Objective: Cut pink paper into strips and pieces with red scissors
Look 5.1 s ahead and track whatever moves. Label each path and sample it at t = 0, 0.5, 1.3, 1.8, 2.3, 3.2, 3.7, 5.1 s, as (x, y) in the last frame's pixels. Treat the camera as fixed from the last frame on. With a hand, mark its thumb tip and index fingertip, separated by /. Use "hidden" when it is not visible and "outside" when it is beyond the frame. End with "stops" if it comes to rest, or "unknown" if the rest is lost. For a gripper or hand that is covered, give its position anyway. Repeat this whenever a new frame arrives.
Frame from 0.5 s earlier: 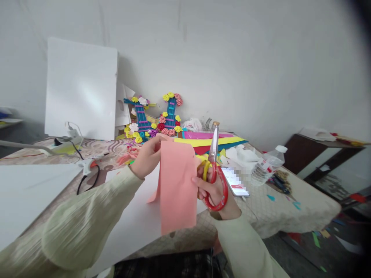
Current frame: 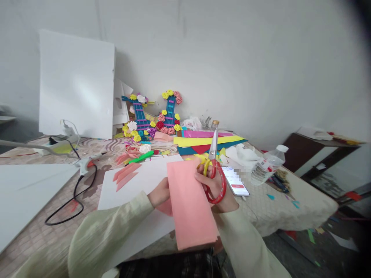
red and yellow scissors: (213, 167) (244, 148) (199, 166) (197, 166) (185, 184) (200, 197) (212, 207) (201, 214)
wide pink paper strip: (190, 201) (207, 180) (181, 170) (180, 180) (165, 184) (159, 200) (166, 198) (166, 196)
right hand: (195, 174)/(201, 172) (217, 154)/(224, 153) (188, 173)/(195, 170) (189, 175)/(195, 174) (175, 194)/(184, 191) (193, 192)/(188, 204) (202, 199)/(198, 209) (193, 208)/(183, 220)

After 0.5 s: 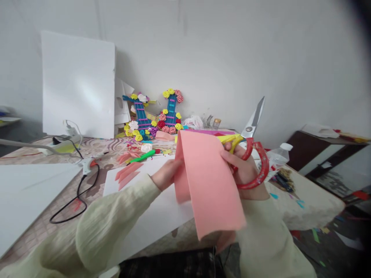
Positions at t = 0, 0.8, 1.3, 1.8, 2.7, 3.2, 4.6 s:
red and yellow scissors: (247, 147) (201, 165) (199, 166) (187, 184) (202, 196) (214, 206) (203, 214)
wide pink paper strip: (209, 179) (182, 170) (182, 179) (167, 183) (161, 199) (168, 197) (168, 195)
right hand: (219, 153)/(227, 152) (189, 173)/(197, 169) (191, 174)/(197, 173) (177, 193)/(186, 190) (195, 192)/(189, 203) (204, 198)/(200, 208) (195, 207)/(185, 219)

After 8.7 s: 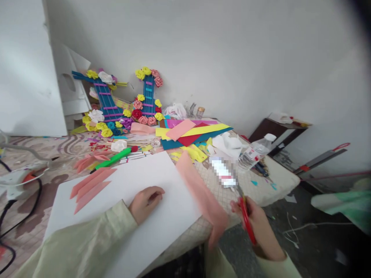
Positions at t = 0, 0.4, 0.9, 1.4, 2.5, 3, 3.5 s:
red and yellow scissors: (243, 208) (244, 238) (247, 240) (266, 209) (268, 187) (254, 180) (246, 176)
pink paper strip with pointed end: (203, 197) (203, 197) (205, 204) (224, 228) (192, 178) (227, 201) (172, 186)
left hand: (160, 196)/(164, 195) (162, 197)/(165, 197) (163, 198)/(166, 196) (193, 232)/(189, 198) (147, 154)/(152, 161) (168, 192)/(168, 173) (143, 210)/(147, 210)
right hand: (230, 204)/(235, 207) (231, 235)/(235, 231) (230, 239)/(238, 240) (242, 215)/(244, 212) (233, 198)/(242, 191) unknown

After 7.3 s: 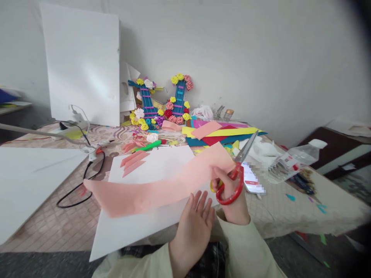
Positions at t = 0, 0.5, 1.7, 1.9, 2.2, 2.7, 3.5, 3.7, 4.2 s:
red and yellow scissors: (235, 174) (251, 186) (196, 234) stops
left hand: (191, 193)/(199, 192) (194, 177)/(202, 169) (183, 182)/(185, 182) (185, 184)/(190, 187) (185, 185)/(191, 188) stops
right hand: (216, 168)/(219, 182) (232, 179)/(235, 186) (186, 247)/(186, 249) (187, 245)/(184, 245) (189, 244)/(183, 245) (186, 244)/(183, 246) (187, 242)/(182, 242) (187, 242)/(183, 243) (186, 243)/(185, 247)

